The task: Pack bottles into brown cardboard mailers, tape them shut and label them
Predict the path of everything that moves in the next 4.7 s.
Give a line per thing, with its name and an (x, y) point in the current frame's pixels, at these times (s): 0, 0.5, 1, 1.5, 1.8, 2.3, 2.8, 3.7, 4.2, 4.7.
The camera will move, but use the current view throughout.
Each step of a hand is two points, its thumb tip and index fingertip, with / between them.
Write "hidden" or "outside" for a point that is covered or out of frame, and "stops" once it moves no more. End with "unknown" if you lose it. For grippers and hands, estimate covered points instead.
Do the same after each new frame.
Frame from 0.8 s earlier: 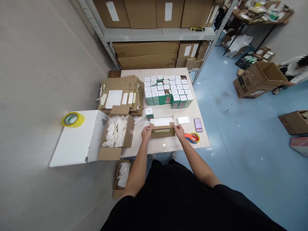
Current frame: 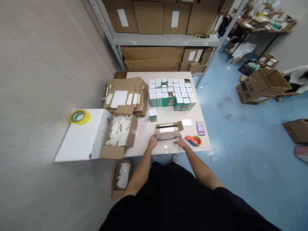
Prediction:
small brown cardboard mailer: (167, 132) (169, 134) (168, 134) (167, 134) (165, 137) (146, 146) (139, 148) (139, 151) (146, 143) (167, 133)
bunch of white packing paper: hidden hidden hidden hidden hidden hidden hidden (114, 140) (127, 136) (169, 136)
left hand: (156, 141)/(157, 134) (160, 135)/(161, 138) (163, 142)/(162, 139) (163, 144)/(164, 144) (159, 146)/(160, 145) (143, 155)/(144, 154) (137, 160)/(138, 158) (137, 160)/(138, 158) (144, 152)/(144, 150) (162, 142)/(162, 139)
right hand: (175, 141)/(176, 133) (179, 133)/(178, 131) (174, 138)/(177, 131) (175, 132)/(174, 125) (170, 129)/(169, 128) (138, 135)/(135, 129) (122, 141)/(117, 141) (119, 141)/(119, 138) (140, 132)/(137, 131) (178, 134)/(177, 127)

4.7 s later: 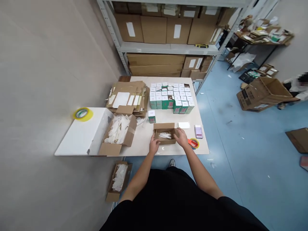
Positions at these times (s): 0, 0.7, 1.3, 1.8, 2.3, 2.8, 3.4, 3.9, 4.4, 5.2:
green and white bottle carton: (152, 116) (152, 116) (152, 116) (152, 116) (152, 116) (152, 116) (143, 118) (151, 116) (166, 128) (167, 135)
left hand: (159, 143)/(160, 140) (157, 148)/(158, 140) (159, 141)/(158, 139) (158, 144)/(159, 140) (157, 139)/(158, 136) (151, 119)/(149, 112) (143, 119)/(139, 116) (144, 116)/(142, 112) (156, 128)/(157, 127) (162, 143)/(162, 135)
right hand: (175, 135)/(174, 128) (172, 145)/(172, 135) (174, 143)/(174, 134) (170, 139)/(169, 136) (176, 133)/(179, 129) (156, 114)/(157, 114) (146, 115)/(145, 116) (160, 118)/(161, 115) (175, 129)/(175, 125) (176, 133)/(177, 127)

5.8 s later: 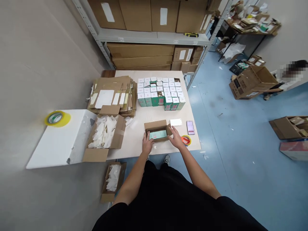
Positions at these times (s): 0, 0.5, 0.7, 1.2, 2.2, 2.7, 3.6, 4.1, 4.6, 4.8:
small brown cardboard mailer: (157, 132) (137, 145) (127, 151) (121, 155) (128, 152) (149, 136) (156, 135) stops
green and white bottle carton: (158, 135) (140, 147) (131, 153) (128, 154) (134, 153) (151, 139) (154, 135) stops
bunch of white packing paper: hidden hidden hidden hidden (104, 135) (151, 131) (158, 134) (156, 135) (157, 132) hidden
left hand: (153, 142)/(153, 142) (140, 155)/(140, 155) (131, 162)/(131, 161) (125, 166)/(125, 166) (129, 165)/(130, 164) (147, 147)/(148, 147) (146, 148)/(145, 139) (146, 140)/(146, 139) (146, 136)/(146, 125) (147, 133)/(149, 125)
right hand: (168, 136)/(168, 127) (142, 139)/(139, 132) (126, 144)/(121, 137) (103, 142)/(97, 138) (106, 135)/(104, 136) (153, 134)/(151, 131) (165, 139)/(165, 134) (163, 141)/(164, 135) (165, 138)/(170, 135) (165, 137)/(170, 134)

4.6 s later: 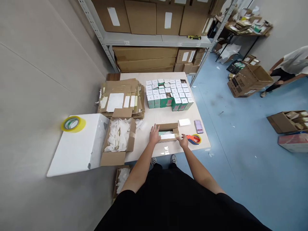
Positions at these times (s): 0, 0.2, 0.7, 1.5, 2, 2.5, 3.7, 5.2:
orange and blue tape dispenser: (193, 139) (193, 139) (193, 138) (190, 133) (170, 132) (172, 134) stops
left hand: (159, 136)/(159, 126) (160, 133)/(162, 126) (161, 138)/(163, 134) (161, 138)/(162, 134) (162, 139)/(164, 134) (168, 127)/(169, 129) (164, 126)/(163, 128) unknown
right hand: (177, 137)/(181, 134) (177, 137)/(181, 133) (191, 135)/(192, 130) (189, 136)/(190, 135) (171, 134)/(170, 132) (172, 138)/(171, 135) (173, 135)/(175, 135) (171, 133)/(176, 134)

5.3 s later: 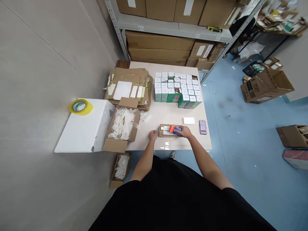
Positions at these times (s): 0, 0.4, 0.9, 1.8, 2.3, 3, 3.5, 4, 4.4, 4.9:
small brown cardboard mailer: (168, 131) (170, 131) (172, 130) (161, 129) (157, 130) (174, 131) (171, 129) (159, 129) (159, 130) (172, 132)
orange and blue tape dispenser: (176, 130) (176, 130) (195, 130) (172, 128) (157, 126) (178, 127) (191, 131) (161, 126) (157, 128) (171, 130)
left hand: (157, 130)/(159, 131) (161, 128)/(162, 129) (163, 128)/(162, 127) (153, 125)/(152, 124) (151, 122)/(153, 126) (167, 124)/(170, 127) (164, 124)/(165, 127) (148, 123)/(149, 123) (152, 125)/(154, 126) (165, 127)/(166, 129)
right hand: (174, 130)/(179, 132) (172, 130)/(179, 131) (190, 131)/(196, 131) (169, 127)/(176, 128) (157, 125)/(163, 125) (177, 127)/(182, 126) (188, 130)/(193, 131) (161, 126)/(167, 126) (156, 128)/(163, 126) (169, 130)/(175, 128)

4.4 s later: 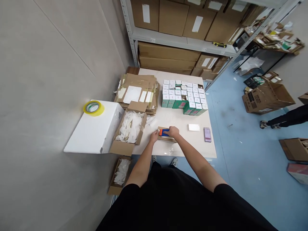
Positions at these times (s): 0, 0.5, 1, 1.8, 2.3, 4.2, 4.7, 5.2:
small brown cardboard mailer: (166, 135) (177, 138) (179, 137) (168, 134) (167, 137) (169, 134) (171, 134) (174, 131)
orange and blue tape dispenser: (165, 133) (176, 135) (201, 141) (176, 134) (170, 134) (200, 146) stops
left hand: (159, 130)/(160, 131) (171, 133)/(172, 135) (171, 133)/(171, 135) (159, 129)/(159, 129) (165, 130)/(165, 130) (166, 129)/(165, 131) (167, 131)/(166, 128) (171, 142)/(170, 133)
right hand: (163, 132)/(169, 131) (176, 135)/(182, 134) (202, 140)/(207, 141) (177, 134)/(182, 135) (171, 133)/(176, 131) (191, 141)/(191, 137) (177, 135)/(174, 137) (177, 136)/(180, 134)

